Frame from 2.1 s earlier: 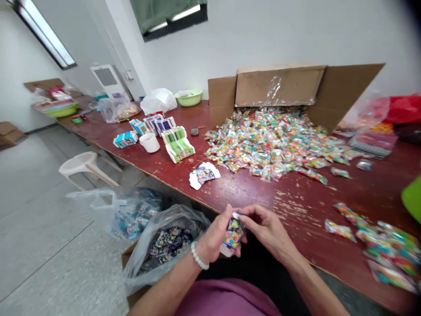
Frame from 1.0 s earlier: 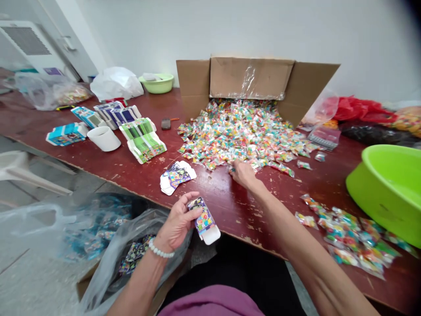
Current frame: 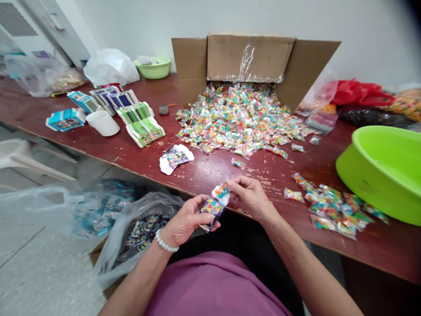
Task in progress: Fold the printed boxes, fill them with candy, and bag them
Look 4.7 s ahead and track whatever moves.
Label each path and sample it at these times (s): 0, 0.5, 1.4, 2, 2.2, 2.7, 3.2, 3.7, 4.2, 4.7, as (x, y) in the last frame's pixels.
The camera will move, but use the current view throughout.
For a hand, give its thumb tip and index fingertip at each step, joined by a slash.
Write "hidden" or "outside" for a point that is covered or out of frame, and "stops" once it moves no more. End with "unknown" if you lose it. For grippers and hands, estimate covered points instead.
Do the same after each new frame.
purple printed candy box: (212, 212) (211, 213) (201, 212) (194, 204) (198, 204) (204, 201) (209, 209) (206, 218) (199, 222) (201, 223)
orange and blue wrapped candy: (222, 190) (224, 193) (231, 188) (228, 189) (226, 190) (223, 190) hidden hidden hidden hidden
left hand: (216, 216)/(215, 203) (219, 220)/(217, 204) (207, 219)/(205, 203) (207, 206)/(201, 198) (210, 204)/(205, 197) (215, 200)/(210, 191) (219, 210)/(219, 199) (204, 193)/(215, 199) (202, 196)/(213, 207) (199, 196)/(214, 211)
right hand: (225, 181)/(228, 189) (229, 183)/(227, 189) (239, 180)/(237, 186) (236, 181)/(235, 187) (233, 181)/(233, 186) (230, 181)/(230, 186) (219, 193)/(216, 197) (211, 201)/(209, 199) (206, 211)/(206, 210) (202, 205)/(204, 208)

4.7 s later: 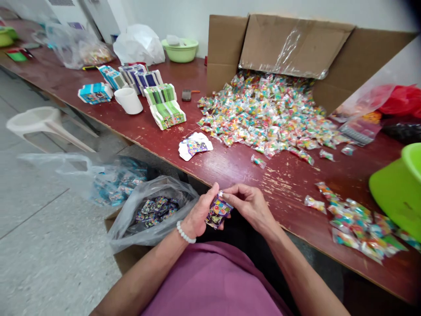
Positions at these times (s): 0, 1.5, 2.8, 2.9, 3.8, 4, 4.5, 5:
purple printed candy box: (195, 146) (195, 146) (229, 189) (228, 189) (225, 190) (225, 190) (225, 200) (229, 203)
left hand: (219, 185)/(231, 202) (182, 163)/(176, 152) (234, 222)/(234, 211) (233, 219)/(233, 210) (233, 195)/(215, 172) (231, 195)/(219, 174) (229, 195)/(225, 187) (230, 197)/(226, 187)
right hand: (223, 195)/(223, 197) (229, 185)/(228, 182) (214, 197)/(222, 178) (213, 196)/(221, 180) (232, 183)/(236, 169) (233, 183)/(232, 177) (238, 185)/(239, 176) (237, 186)/(237, 185)

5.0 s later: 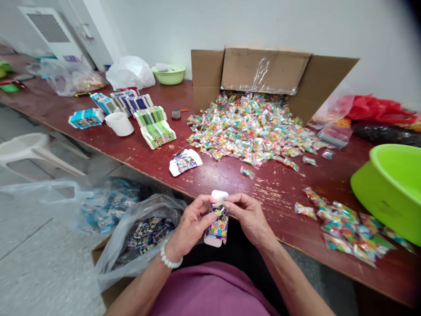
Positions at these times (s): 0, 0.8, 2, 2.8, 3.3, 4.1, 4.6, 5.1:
purple printed candy box: (218, 221) (214, 223) (196, 252) (209, 232) (206, 234) (205, 228) (207, 230) (208, 231)
green and red wrapped candy: (247, 173) (247, 173) (247, 172) (213, 213) hidden hidden hidden hidden
left hand: (219, 214)/(215, 204) (211, 197)/(222, 195) (195, 257)/(197, 245) (213, 238)/(216, 215) (203, 208)/(214, 207) (207, 207)/(212, 202) (203, 198)/(220, 201) (210, 204)/(219, 201)
right hand: (224, 203)/(225, 201) (220, 205)/(221, 208) (244, 175)/(248, 174) (219, 216)/(212, 207) (214, 221)/(207, 221) (213, 217)/(215, 217) stops

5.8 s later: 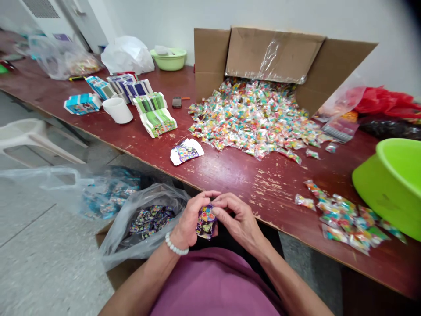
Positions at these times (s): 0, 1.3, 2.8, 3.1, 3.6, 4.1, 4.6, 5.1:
purple printed candy box: (187, 152) (186, 150) (225, 196) (221, 195) (223, 186) (222, 200) (215, 213) (219, 209)
left hand: (211, 200)/(220, 196) (187, 163)/(181, 153) (232, 229)/(229, 219) (237, 211)/(230, 210) (227, 191)/(214, 174) (223, 196)/(220, 186) (215, 186)/(225, 189) (212, 182)/(227, 184)
right hand: (213, 211)/(213, 211) (219, 192)/(217, 188) (218, 201)/(219, 186) (218, 192)/(217, 193) (228, 182)/(232, 170) (228, 185)/(229, 188) (224, 194)/(223, 198) (226, 189)/(227, 195)

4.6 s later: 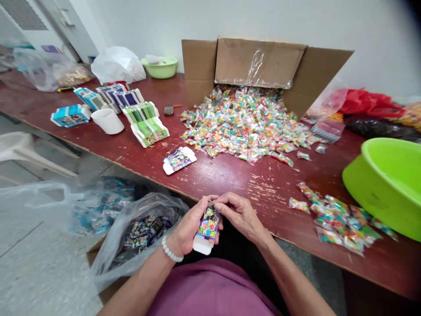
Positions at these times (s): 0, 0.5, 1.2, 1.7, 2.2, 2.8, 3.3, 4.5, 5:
purple printed candy box: (208, 227) (211, 223) (214, 250) (192, 245) (217, 223) (213, 225) (211, 231) (193, 230) hidden
green wrapped candy: hidden hidden hidden (253, 162) (229, 210) hidden hidden hidden hidden
left hand: (208, 197)/(220, 198) (205, 193)/(221, 192) (218, 233)/(216, 226) (196, 253)/(198, 244) (225, 225)/(227, 214) (211, 203)/(223, 213) (209, 202)/(221, 215) (193, 212)/(199, 207) (181, 167)/(174, 156)
right hand: (218, 205)/(217, 209) (218, 200)/(221, 205) (246, 158)/(248, 147) (256, 159)/(251, 157) (228, 200)/(233, 197) (231, 208)/(229, 204) (222, 214)/(217, 214) (208, 233)/(206, 219) (220, 210)/(220, 205)

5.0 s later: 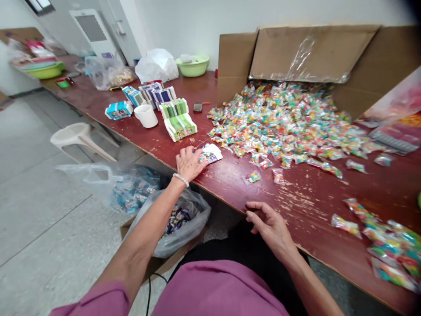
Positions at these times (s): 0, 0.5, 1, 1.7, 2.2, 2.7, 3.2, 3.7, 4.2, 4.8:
purple printed candy box: (209, 155) (221, 171) (241, 222) (240, 216) (244, 214) (244, 229) (238, 231) (239, 231) (245, 234) (209, 250)
left hand: (208, 162)/(202, 151) (220, 174)/(214, 177) (255, 242)/(256, 239) (260, 231)/(253, 228) (252, 220)/(239, 193) (248, 220)/(243, 205) (239, 204)/(250, 213) (241, 207)/(248, 206) (240, 218)/(244, 218) (210, 262)/(214, 253)
right hand: (246, 211)/(246, 205) (250, 205)/(250, 196) (248, 211)/(243, 197) (248, 210)/(237, 207) (252, 209)/(252, 197) (254, 211)/(250, 203) (247, 214)/(246, 216) (249, 212)/(250, 217) (243, 217)/(237, 218) (253, 175)/(250, 172)

